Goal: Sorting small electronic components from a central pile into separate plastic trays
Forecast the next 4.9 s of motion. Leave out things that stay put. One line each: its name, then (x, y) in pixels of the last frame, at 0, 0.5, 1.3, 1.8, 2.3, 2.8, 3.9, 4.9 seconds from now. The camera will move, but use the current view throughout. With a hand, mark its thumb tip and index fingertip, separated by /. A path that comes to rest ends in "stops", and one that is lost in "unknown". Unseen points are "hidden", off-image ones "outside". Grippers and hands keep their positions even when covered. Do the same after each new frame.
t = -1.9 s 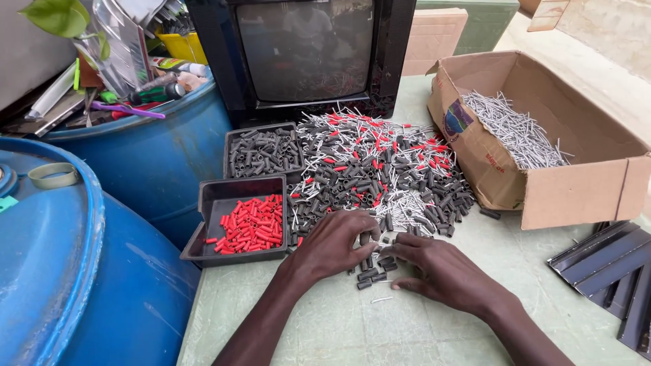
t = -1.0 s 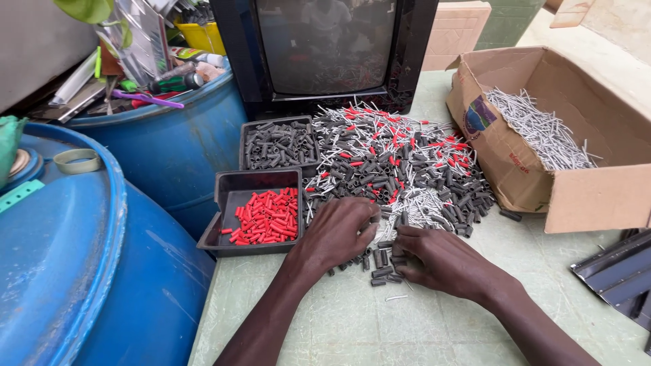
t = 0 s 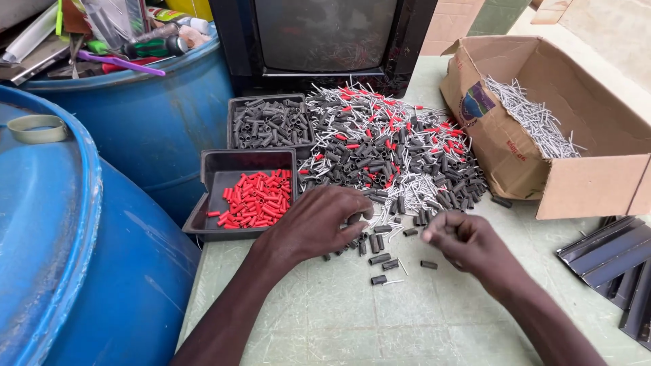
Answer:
handful of black plastic sleeves: (455, 234) (444, 247) (470, 252) (481, 238) (474, 227) (468, 217) (504, 248) hidden
left hand: (364, 222)/(371, 214) (374, 259)/(366, 248) (373, 255)/(372, 253) (396, 238)/(398, 236) (417, 201)/(413, 210) (416, 225)/(418, 221) (396, 206)/(396, 212) (332, 260)/(317, 219)
right hand: (427, 238)/(427, 240) (438, 231)/(431, 232) (445, 248)/(455, 265) (458, 219)/(456, 227) (429, 227)/(432, 214) (482, 182)/(454, 205) (475, 241)/(484, 249) (398, 232)/(413, 259)

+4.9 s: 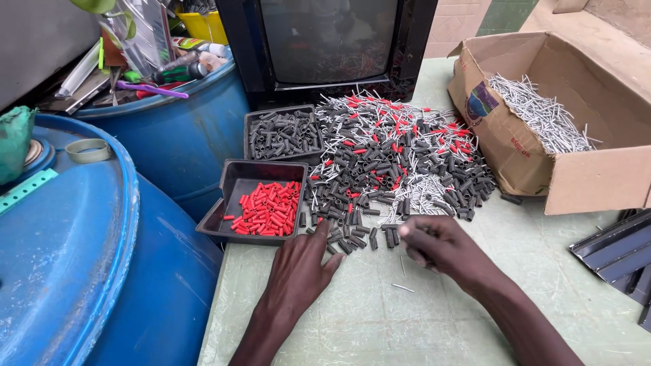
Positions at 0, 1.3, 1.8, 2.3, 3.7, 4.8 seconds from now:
handful of black plastic sleeves: hidden (366, 213) (382, 182) (344, 145) (287, 129) hidden
left hand: (340, 258)/(325, 220) (354, 223)/(350, 212) (393, 184)/(392, 180) (321, 122)/(332, 116) (289, 127)/(274, 106) (380, 182)/(399, 161)
right hand: (398, 229)/(414, 254) (358, 225)/(355, 212) (366, 142)/(354, 168) (356, 123)/(345, 130) (279, 119)/(278, 103) (396, 198)/(395, 168)

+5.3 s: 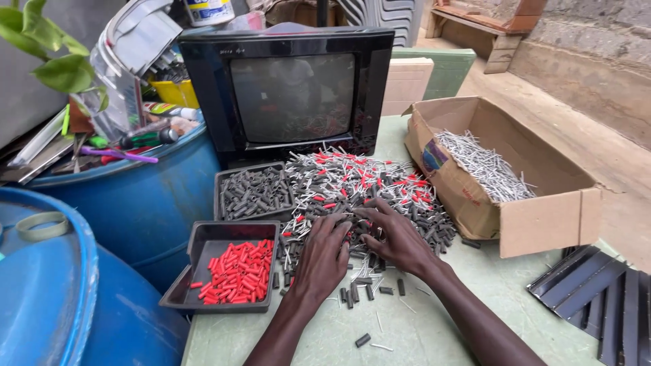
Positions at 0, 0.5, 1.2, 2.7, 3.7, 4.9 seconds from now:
cardboard box of white wires: (490, 171) (487, 165) (478, 147) stops
stack of black metal strips: (595, 300) (595, 300) (595, 300) (589, 299) (585, 268) (585, 268)
right hand: (363, 239)/(355, 215) (477, 226)/(486, 185) (478, 198)/(487, 168) (561, 251)/(600, 233) (458, 206)/(459, 184) (382, 240)/(355, 210)

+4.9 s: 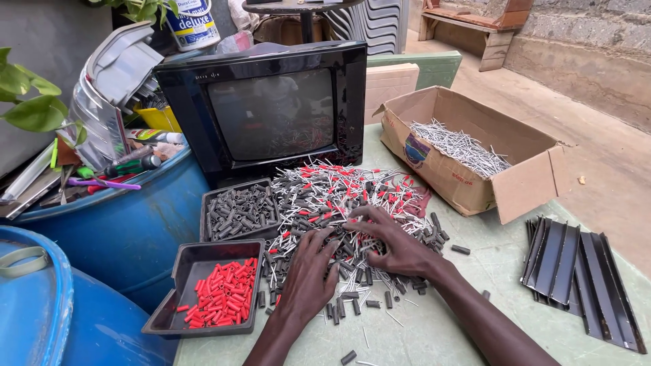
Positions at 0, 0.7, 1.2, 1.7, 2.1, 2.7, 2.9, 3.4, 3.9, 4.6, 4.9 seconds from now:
small red plastic cap: hidden (506, 247) (506, 247) (506, 247) (453, 246) (377, 245) (350, 245) (349, 245) (369, 226) (337, 225) (241, 252)
left hand: (336, 262)/(339, 242) (331, 265)/(335, 241) (334, 262)/(336, 244) (333, 262)/(335, 241) (331, 258)/(335, 241) (345, 250)/(341, 222) (347, 248)/(346, 235) (341, 244)/(340, 247) (319, 234)/(317, 234) (335, 252)/(344, 240) (331, 253)/(334, 241)
right hand: (368, 254)/(340, 225) (529, 326)/(535, 312) (420, 223)/(415, 220) (520, 230)/(518, 232) (466, 232)/(470, 240) (349, 238)/(354, 228) (344, 247)/(346, 245) (342, 251)/(338, 250) (369, 222)/(365, 226) (329, 232)/(329, 231) (238, 258)/(228, 255)

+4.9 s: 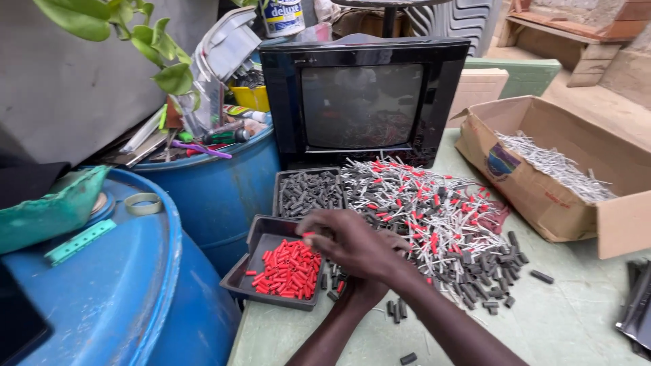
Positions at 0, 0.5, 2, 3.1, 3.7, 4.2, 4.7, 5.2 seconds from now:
small red plastic cap: hidden hidden hidden hidden (440, 205) (409, 238) (416, 218) (412, 218)
small bunch of white wires: hidden hidden (384, 219) (385, 232) (404, 240) (413, 228) (406, 246) (404, 246)
left hand: (387, 252)/(391, 241) (385, 241)/(392, 226) (388, 225)/(395, 221) (383, 228)/(389, 252) (410, 245)/(414, 239) (409, 246)/(412, 249) (412, 243)/(410, 253) (410, 236)/(411, 251)
right hand: (307, 240)/(298, 235) (416, 237)/(416, 219) (395, 241)/(393, 246) (417, 256)/(408, 245) (439, 211)/(435, 215) (409, 226)/(403, 235) (414, 218)/(405, 231) (407, 219)/(400, 237)

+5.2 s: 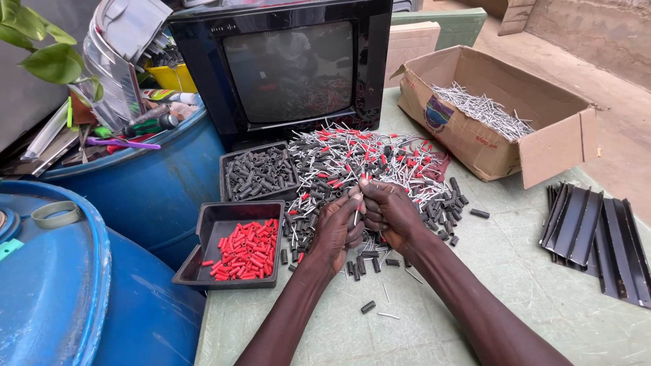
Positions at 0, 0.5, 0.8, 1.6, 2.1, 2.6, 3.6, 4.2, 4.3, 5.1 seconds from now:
small bunch of white wires: (358, 206) (517, 69) hidden hidden hidden hidden hidden hidden hidden hidden
small red plastic cap: hidden hidden hidden hidden (382, 208) (366, 186) (377, 199) (371, 198) (372, 196) hidden
left hand: (363, 196)/(365, 211) (358, 200)/(361, 213) (355, 200)/(359, 212) (347, 195)/(361, 196) (368, 218)/(376, 212) (359, 204)/(372, 211) (379, 207)/(384, 223) (378, 203)/(381, 218) (378, 204)/(380, 218) (355, 206)/(362, 212)
right hand: (358, 180)/(353, 198) (522, 61)/(501, 76) (506, 99)/(507, 99) (385, 181)/(379, 172) (392, 210)/(379, 200) (393, 181)/(385, 180) (374, 185)/(377, 196) (368, 187)/(375, 201) (368, 185)/(373, 199) (260, 195)/(260, 197)

